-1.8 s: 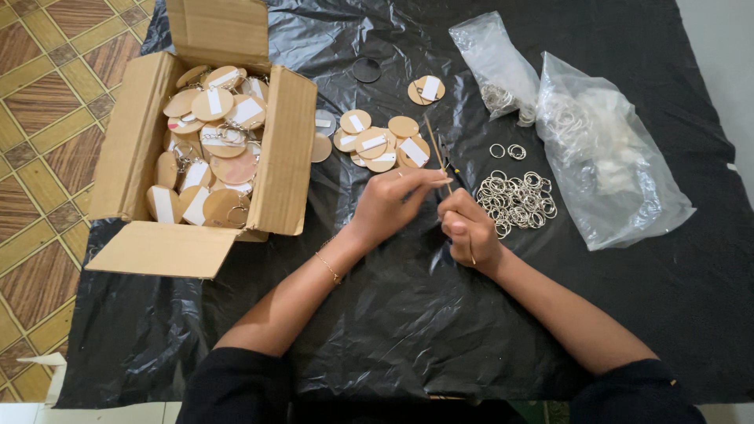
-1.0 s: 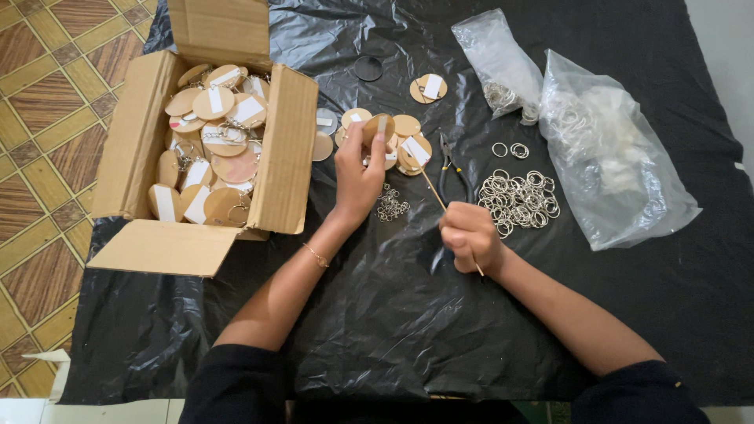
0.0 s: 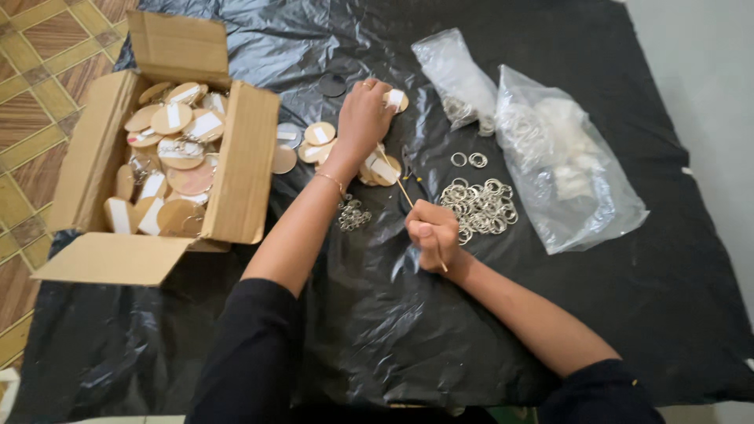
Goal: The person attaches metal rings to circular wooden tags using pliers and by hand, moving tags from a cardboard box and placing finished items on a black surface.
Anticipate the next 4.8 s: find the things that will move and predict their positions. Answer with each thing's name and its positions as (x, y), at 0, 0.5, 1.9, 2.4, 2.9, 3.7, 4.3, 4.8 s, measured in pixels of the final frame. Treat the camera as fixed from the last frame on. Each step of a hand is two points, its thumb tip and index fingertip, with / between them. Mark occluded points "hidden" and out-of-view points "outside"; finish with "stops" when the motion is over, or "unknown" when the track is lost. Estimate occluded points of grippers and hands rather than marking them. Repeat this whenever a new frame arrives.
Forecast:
thin wooden skewer: (415, 211) (416, 204) (394, 217) (396, 212) (395, 211) (395, 213) (396, 213) (392, 224)
round tan tag with white label: (396, 100) (396, 98) (343, 152) (350, 145) (347, 148) (355, 156) (351, 155) (348, 158)
left hand: (394, 107)/(388, 91) (405, 106)/(395, 76) (343, 153)/(334, 133) (349, 156)/(338, 138) (338, 146)/(348, 146) (352, 156)/(344, 143) (350, 157)/(343, 147) (351, 165)/(353, 171)
right hand: (423, 223)/(421, 245) (426, 220)/(421, 240) (399, 237)/(406, 253) (406, 237)/(409, 252) (405, 235)/(410, 251) (406, 234)/(409, 251) (408, 225)/(412, 251) (399, 251)/(400, 258)

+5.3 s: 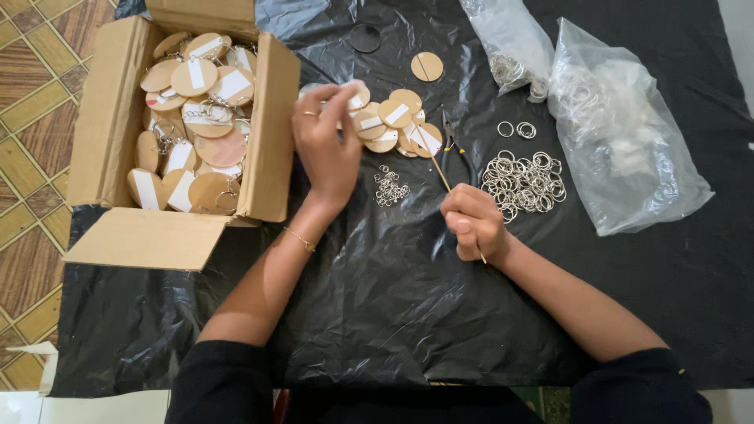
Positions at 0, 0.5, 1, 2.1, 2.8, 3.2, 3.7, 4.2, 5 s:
thin wooden skewer: (451, 193) (454, 193) (476, 183) (478, 197) (452, 185) (454, 184) (454, 186) (459, 183) (450, 216)
round tan tag with dark line: (426, 67) (426, 67) (426, 67) (398, 106) (397, 118) (396, 119) (386, 119) (421, 146) (395, 121)
left hand: (341, 109)/(354, 91) (321, 117)/(327, 95) (420, 80)/(422, 60) (403, 103)/(396, 95) (398, 118)/(394, 111) (399, 119)/(396, 110) (399, 123)/(397, 111) (425, 148)/(426, 139) (392, 121)/(388, 111)
right hand: (464, 223)/(458, 232) (463, 218)/(461, 229) (485, 216)/(475, 225) (477, 203)/(472, 226) (460, 196)/(461, 222) (463, 195)/(463, 222) (464, 197)/(463, 224) (464, 187)/(462, 217) (453, 250)/(457, 248)

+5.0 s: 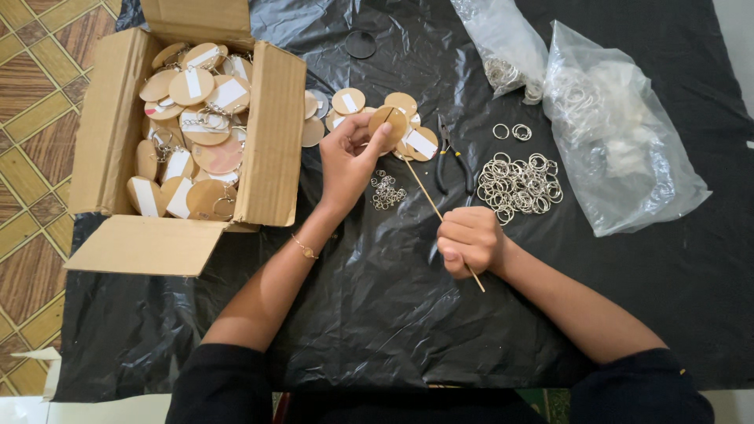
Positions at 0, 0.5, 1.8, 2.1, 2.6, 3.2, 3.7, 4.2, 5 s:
thin wooden skewer: (442, 220) hidden (618, 266) stops
round tan tag with dark line: (388, 126) (352, 109) (362, 117) (363, 116) (363, 116) (363, 116) (362, 116) (363, 116) (369, 120)
left hand: (386, 127)/(381, 116) (346, 109)/(342, 90) (358, 117)/(353, 99) (359, 116)/(356, 98) (361, 117)/(359, 98) stops
right hand: (446, 253)/(451, 252) (464, 264)/(474, 257) (376, 219)/(377, 213) (380, 216)/(384, 213) (382, 216)/(387, 220) (386, 215)/(394, 219) (375, 217)/(376, 215) (375, 221)/(379, 220) (381, 212)/(378, 213)

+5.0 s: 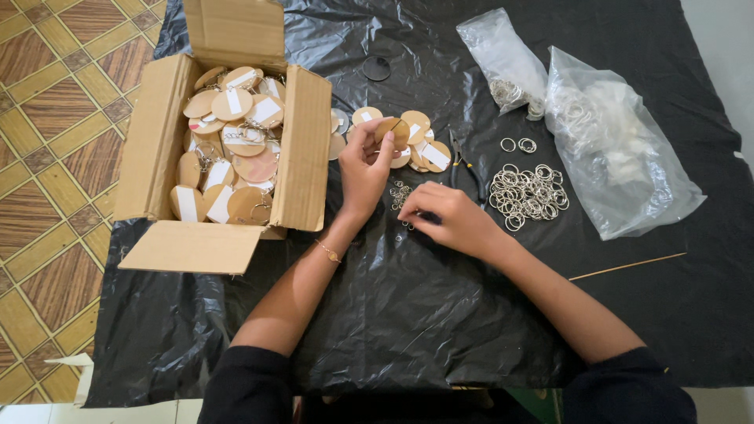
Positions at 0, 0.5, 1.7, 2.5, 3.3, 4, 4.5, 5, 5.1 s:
round tan tag with dark line: (392, 133) (406, 142) (423, 164) (420, 167) (423, 169) (422, 165) (436, 179) stops
small metal jump ring: hidden (415, 203) (442, 156) (439, 161) (443, 164) stops
left hand: (388, 134)/(387, 117) (405, 141)/(402, 126) (428, 154)/(430, 149) (432, 162)/(428, 157) (435, 166)/(431, 159) (441, 165)/(440, 155) (441, 165)/(442, 160) (440, 172)/(439, 168) (441, 172)/(438, 167)
right hand: (406, 216)/(404, 217) (418, 206)/(420, 199) (447, 155)/(470, 163) (444, 160)/(465, 170) (448, 162)/(462, 183) (442, 169)/(464, 167) (448, 162)/(468, 172) stops

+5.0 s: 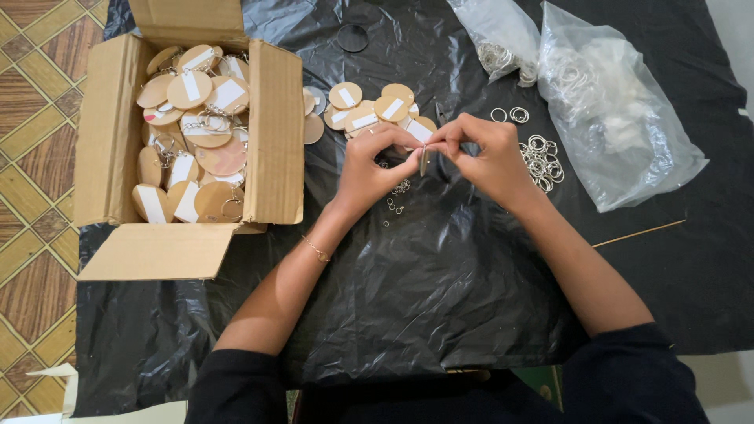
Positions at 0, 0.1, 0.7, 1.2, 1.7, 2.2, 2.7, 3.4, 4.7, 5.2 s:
round tan tag with dark line: (423, 161) (422, 161) (407, 157) hidden hidden hidden hidden hidden hidden (423, 162)
metal key ring with chain: hidden hidden hidden (497, 131) (481, 123) (499, 105) (516, 103) (512, 109) (496, 125) (450, 133)
metal key ring with chain: hidden hidden hidden hidden hidden hidden (500, 114) (499, 117) (476, 110) (476, 110)
right hand: (427, 141)/(454, 154) (427, 145)/(454, 156) (506, 164)/(511, 141) (507, 136)/(506, 130) (485, 121)/(493, 119) (504, 100)/(514, 106) (524, 92)/(529, 94) (514, 99)/(530, 106) (501, 135)/(502, 128) (456, 128)/(455, 121)

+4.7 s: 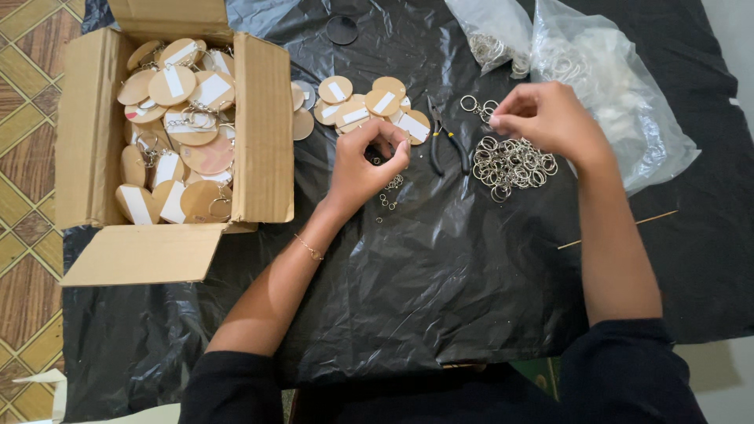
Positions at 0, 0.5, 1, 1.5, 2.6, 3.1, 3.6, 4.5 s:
black and yellow pliers: (443, 132) (443, 132) (443, 132) (443, 132) (443, 132) (443, 132) (444, 119) (422, 123)
small metal jump ring: hidden (417, 144) (415, 143) (416, 143) (408, 137) (406, 135) (395, 125) (385, 117)
metal key ring with chain: (489, 117) (442, 125) (431, 134) (431, 134) (425, 138) hidden hidden hidden
left hand: (408, 146)/(405, 141) (417, 149)/(412, 145) (419, 150)/(412, 147) (417, 149)/(412, 146) (409, 144)/(406, 140) (406, 140)/(404, 138) (395, 132)/(392, 130) (382, 121)/(380, 121)
right hand: (493, 127)/(495, 120) (448, 120)/(447, 114) (436, 127)/(435, 121) (436, 128)/(437, 122) (434, 139)/(434, 131) (431, 162)/(451, 153) (463, 101)/(463, 132) (438, 149)/(441, 136)

